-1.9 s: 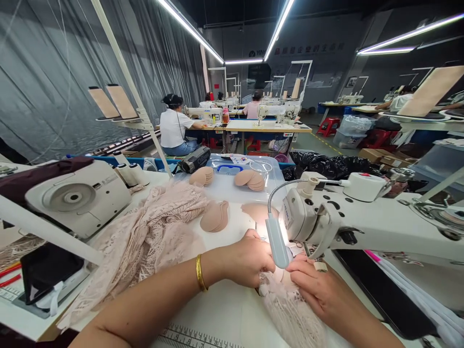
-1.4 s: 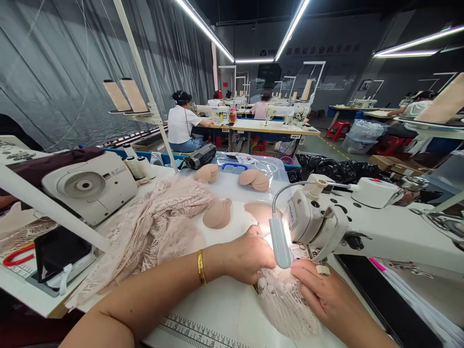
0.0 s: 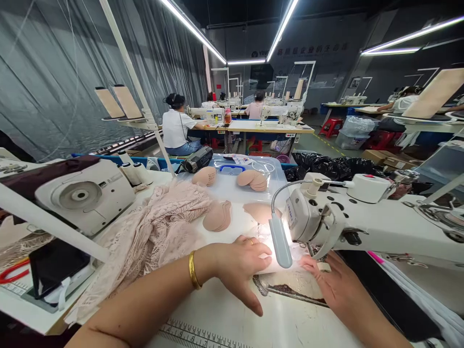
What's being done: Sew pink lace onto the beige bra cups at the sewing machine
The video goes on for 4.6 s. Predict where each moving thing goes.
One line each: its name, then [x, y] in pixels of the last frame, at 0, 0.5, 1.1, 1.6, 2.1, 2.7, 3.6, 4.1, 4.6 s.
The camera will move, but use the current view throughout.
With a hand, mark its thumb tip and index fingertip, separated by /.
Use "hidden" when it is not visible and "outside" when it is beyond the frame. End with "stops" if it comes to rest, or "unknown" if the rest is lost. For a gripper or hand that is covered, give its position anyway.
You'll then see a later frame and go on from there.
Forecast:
beige bra cup with pink lace: [284, 266] [286, 272] [284, 268] [287, 268] [284, 268] [283, 267] [277, 249] [258, 229] [258, 229]
beige bra cup with pink lace: [183, 242] [183, 242] [183, 242] [183, 242] [183, 242] [183, 242] [183, 242] [183, 242] [212, 295]
left hand: [256, 310]/[260, 277] [250, 264]/[260, 272] [256, 253]/[260, 262] [256, 253]/[259, 260] [258, 256]/[264, 261] [263, 262]/[262, 265] [272, 266]/[264, 268] [262, 296]/[260, 288] outside/[237, 331]
right hand: [313, 268]/[300, 266] [304, 274]/[293, 274] [298, 270]/[286, 257] [308, 266]/[301, 257] [310, 266]/[302, 260] [308, 273]/[301, 266] [296, 274]/[289, 275] [301, 273]/[292, 269] [273, 320]/[262, 311]

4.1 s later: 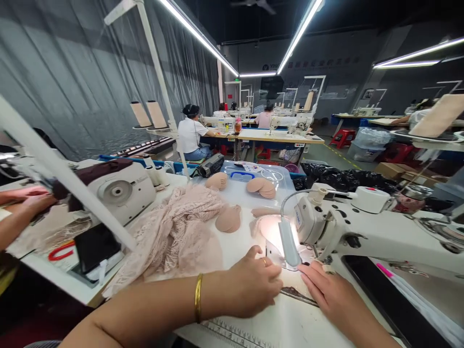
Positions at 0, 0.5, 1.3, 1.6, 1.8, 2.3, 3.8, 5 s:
beige bra cup with pink lace: [203, 254] [229, 283] [240, 325] [254, 308] [256, 312] [248, 317] [279, 270] [284, 270]
left hand: [272, 293]/[271, 285] outside/[248, 322] [246, 287]/[231, 282] [233, 229]/[234, 224] [236, 217]/[233, 219] [248, 271]/[242, 269] [275, 276]/[269, 275] [283, 274]/[276, 276]
right hand: [310, 277]/[301, 273] [282, 314]/[273, 305] [267, 281]/[267, 294] [271, 271]/[267, 284] [270, 269]/[269, 282] [275, 276]/[265, 279] [300, 277]/[286, 277] [302, 279]/[296, 286]

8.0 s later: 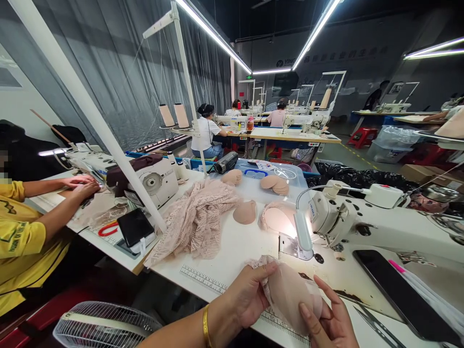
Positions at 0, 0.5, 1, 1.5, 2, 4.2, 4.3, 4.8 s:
beige bra cup with pink lace: [289, 293] [309, 311] [295, 274] [296, 274] [295, 270] [296, 253] [299, 256] [302, 257]
left hand: [279, 263]/[278, 263] [291, 337]/[293, 333] [280, 268]/[280, 273] [280, 264]/[280, 269] [280, 261]/[280, 265] [289, 272]/[296, 263] [283, 270]/[291, 262] [278, 252]/[285, 256]
right hand: [306, 299]/[314, 277] [312, 292]/[304, 272] [319, 263]/[303, 263] [316, 263]/[299, 255] [318, 264]/[301, 255] [312, 265]/[299, 255] [319, 262]/[303, 258] [324, 263]/[302, 246]

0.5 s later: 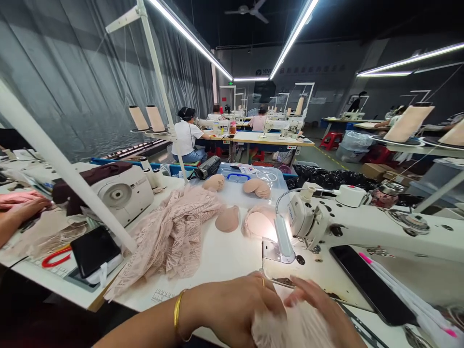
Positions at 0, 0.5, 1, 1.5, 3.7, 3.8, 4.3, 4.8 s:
beige bra cup with pink lace: [294, 327] [280, 284] [281, 283] [280, 278] [280, 260] [282, 262] [285, 263] [286, 264]
left hand: outside [264, 278]/[264, 284] [264, 275]/[264, 281] [264, 270]/[264, 276] [274, 282]/[280, 271] [268, 281]/[275, 271] [262, 261]/[269, 265] [264, 258]/[270, 263]
right hand: [296, 302]/[288, 280] [302, 267]/[287, 269] [299, 268]/[283, 261] [301, 269]/[285, 260] [295, 271]/[283, 262] [302, 267]/[286, 263] [306, 267]/[285, 251] [307, 267]/[288, 252]

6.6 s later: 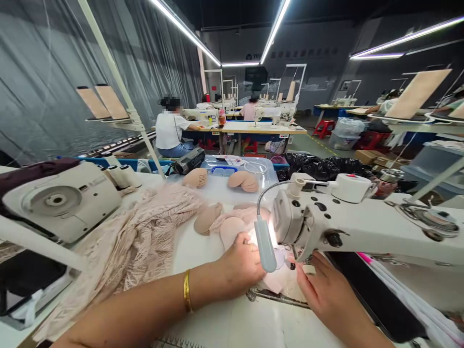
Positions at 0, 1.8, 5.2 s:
beige bra cup with pink lace: [276, 271] [275, 269] outside
left hand: [251, 266]/[258, 272] [258, 282]/[257, 287] outside
right hand: [301, 267]/[302, 286] [292, 285]/[285, 291] [254, 333]/[243, 318]

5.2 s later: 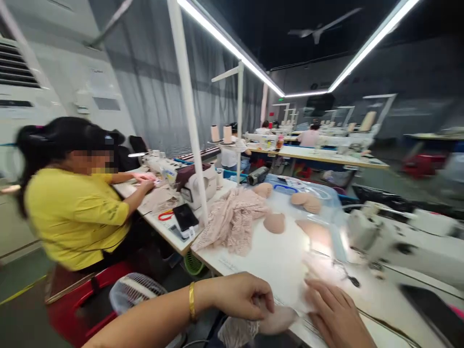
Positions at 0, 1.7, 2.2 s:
pink lace piece: hidden [239, 235] [225, 206]
left hand: [260, 327]/[269, 319] [236, 233]/[237, 231] [233, 172]/[231, 171]

